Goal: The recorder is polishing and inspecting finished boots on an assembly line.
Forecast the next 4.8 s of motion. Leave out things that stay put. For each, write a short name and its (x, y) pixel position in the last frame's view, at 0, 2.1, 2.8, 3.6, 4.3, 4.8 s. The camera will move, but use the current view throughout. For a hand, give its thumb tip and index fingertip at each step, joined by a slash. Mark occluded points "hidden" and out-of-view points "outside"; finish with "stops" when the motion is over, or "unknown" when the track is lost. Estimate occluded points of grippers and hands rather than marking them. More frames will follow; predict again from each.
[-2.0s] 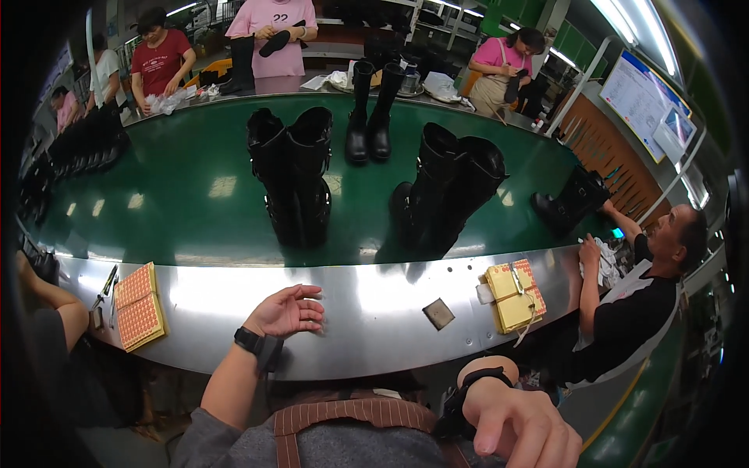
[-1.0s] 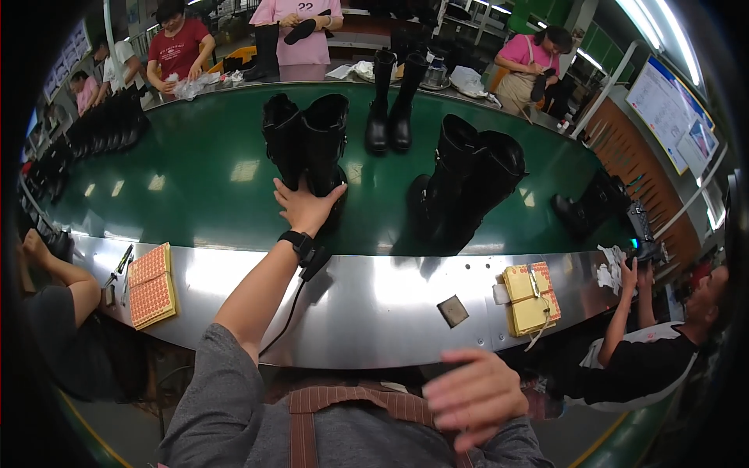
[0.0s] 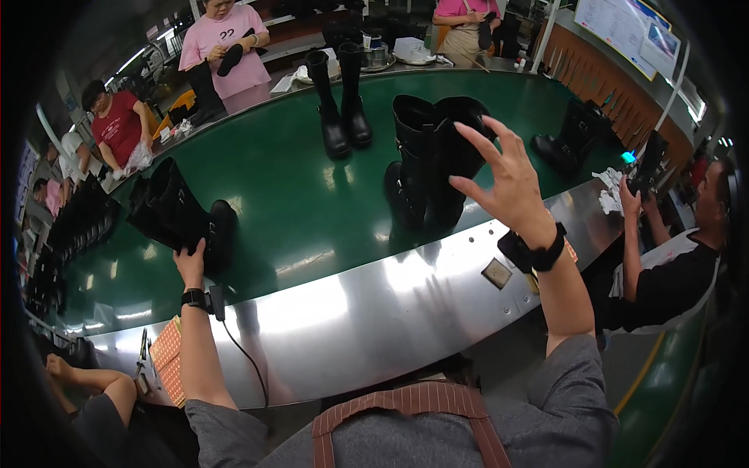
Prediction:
pair of tall black buckled boots: (185, 216) (169, 245) stops
tall black quilted boot, left foot: (412, 161) (309, 344) (307, 282) (288, 303) (292, 266) (295, 274)
left hand: (201, 238)/(188, 239) (315, 437)/(332, 416) (329, 319)/(244, 261) (327, 322)/(221, 269) (340, 329)/(316, 307) (340, 323)/(316, 304)
right hand: (459, 180)/(465, 129) (321, 279)/(317, 277) (344, 270)/(335, 238) (404, 241)/(372, 264) (348, 313)/(359, 320) (333, 285)/(343, 315)

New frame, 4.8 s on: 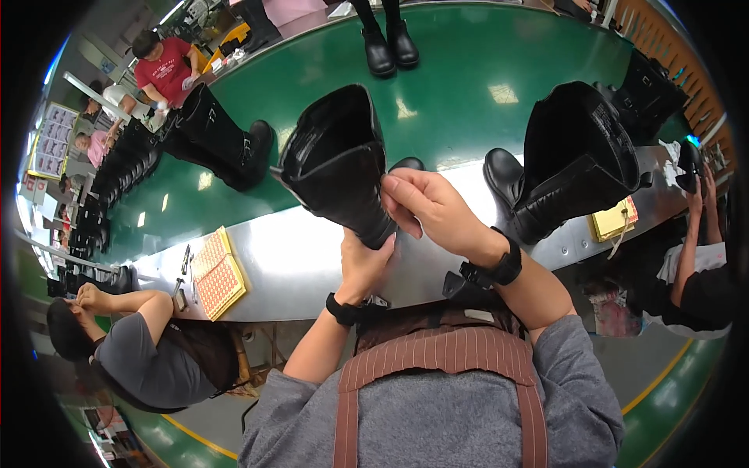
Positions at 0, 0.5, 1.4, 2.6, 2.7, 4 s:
tall black quilted boot, left foot: (345, 164) (349, 168) (349, 168) (327, 215) (327, 215) (415, 290)
tall black quilted boot, right foot: (564, 166) (564, 166) (573, 153) (503, 187) (503, 187) (491, 282)
left hand: (390, 235)/(367, 212) (380, 239)/(335, 218) (543, 181)/(541, 205) (376, 226)/(388, 209) (376, 226)/(391, 211) (366, 205)/(399, 197)
right hand: (386, 172)/(394, 210) (504, 268)/(526, 267) (515, 228)/(523, 203) (468, 216)/(453, 201) (470, 215)/(451, 202) (476, 202)/(448, 197)

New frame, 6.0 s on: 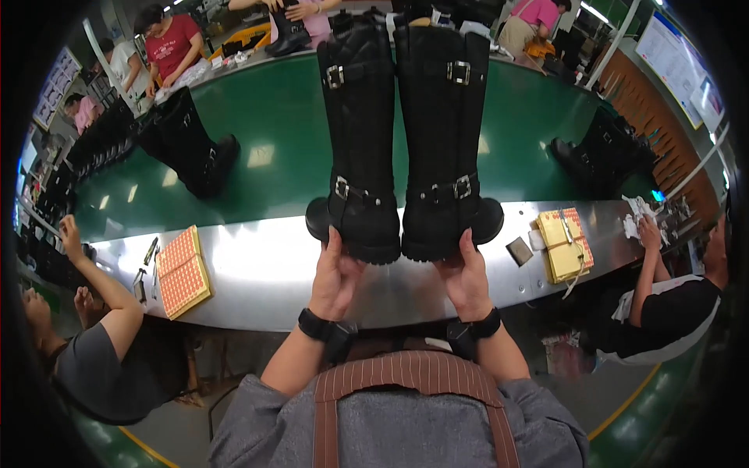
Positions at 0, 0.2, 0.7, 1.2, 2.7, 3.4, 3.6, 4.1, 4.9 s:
tall black quilted boot, left foot: (357, 146) (360, 163) (361, 174) (485, 274) (466, 164) (435, 65) (427, 71) (419, 66) (419, 66)
tall black quilted boot, right foot: (445, 143) (442, 159) (441, 183) (501, 324) (436, 233) (410, 67) (407, 70) (401, 66) (401, 66)
left hand: (330, 227)/(347, 214) (325, 227)/(347, 216) (350, 231)/(378, 220) (380, 246)/(409, 255) (416, 251)/(405, 196) (316, 206)/(328, 203) (322, 211)/(331, 209) (322, 209)/(329, 206) (316, 201)/(323, 198)
right hand: (473, 230)/(449, 218) (470, 230)/(449, 219) (431, 276)/(455, 207) (466, 279)/(443, 271) (476, 268)/(483, 231) (425, 42)/(441, 43) (416, 53)/(420, 27) (426, 151)/(419, 140) (613, 459)/outside

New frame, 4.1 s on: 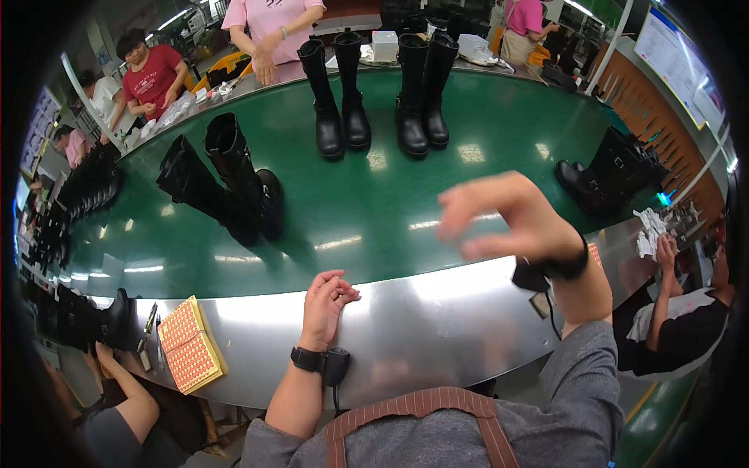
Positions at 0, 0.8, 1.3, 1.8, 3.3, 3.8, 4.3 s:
tall black quilted boot, right foot: (411, 98) (411, 98) (411, 98) (411, 98) (408, 186) (432, 202) (420, 202)

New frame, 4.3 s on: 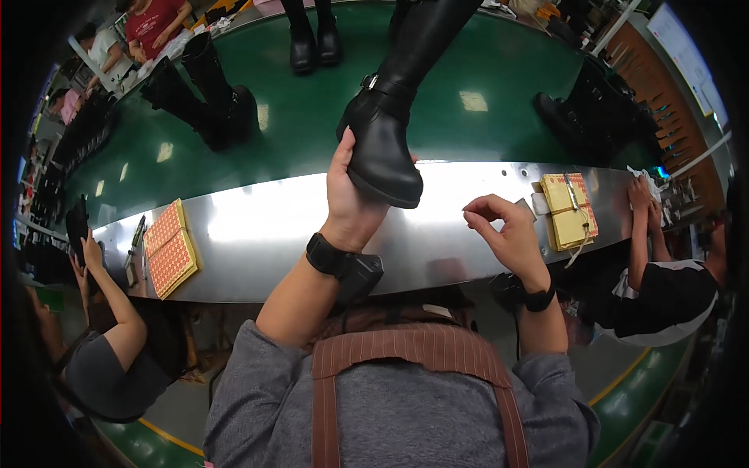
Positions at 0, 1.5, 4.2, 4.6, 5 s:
tall black quilted boot, right foot: (398, 99) (375, 20) (352, 16) stops
left hand: (345, 132)/(389, 127) (302, 166)/(313, 159) unknown
right hand: (471, 217)/(472, 211) (381, 52)/(381, 59) (449, 196)/(440, 199) (449, 198)/(441, 200) (453, 196)/(446, 200)

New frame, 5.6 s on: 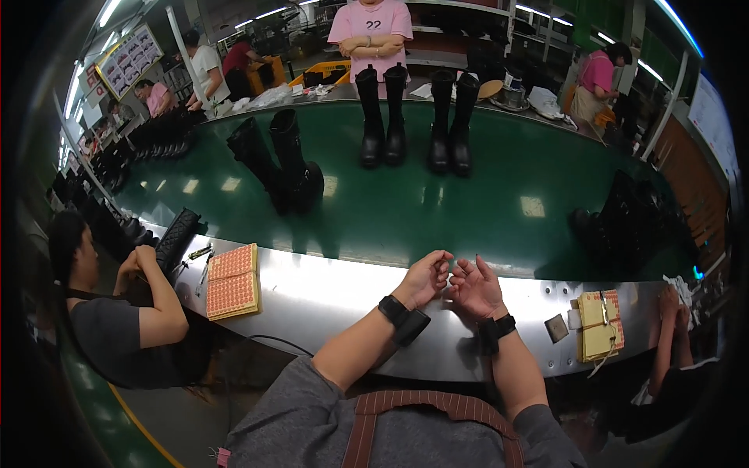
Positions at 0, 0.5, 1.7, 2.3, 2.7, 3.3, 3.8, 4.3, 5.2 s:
tall black buckled boot: (609, 222) (609, 222) (609, 222) (609, 222) (609, 222) (609, 222) (609, 222) (597, 219) (483, 257)
tall black buckled boot: (632, 234) (632, 234) (632, 234) (632, 234) (632, 234) (632, 234) (632, 234) (623, 223) (561, 292)
left hand: (441, 252)/(449, 258) (440, 260)/(449, 264) (435, 254)/(445, 256) (419, 252)/(425, 251) (415, 253)/(420, 251) (430, 258)/(439, 263) (429, 256)/(438, 261) (430, 257)/(439, 262) (503, 297)/(458, 226)
right hand: (478, 256)/(460, 262) (461, 267)/(452, 272) (457, 265)/(449, 266) (451, 259)/(441, 266) (444, 261)/(434, 267) (454, 266)/(446, 271) (548, 238)/(556, 229) (621, 215)/(630, 206) (547, 307)/(570, 268)

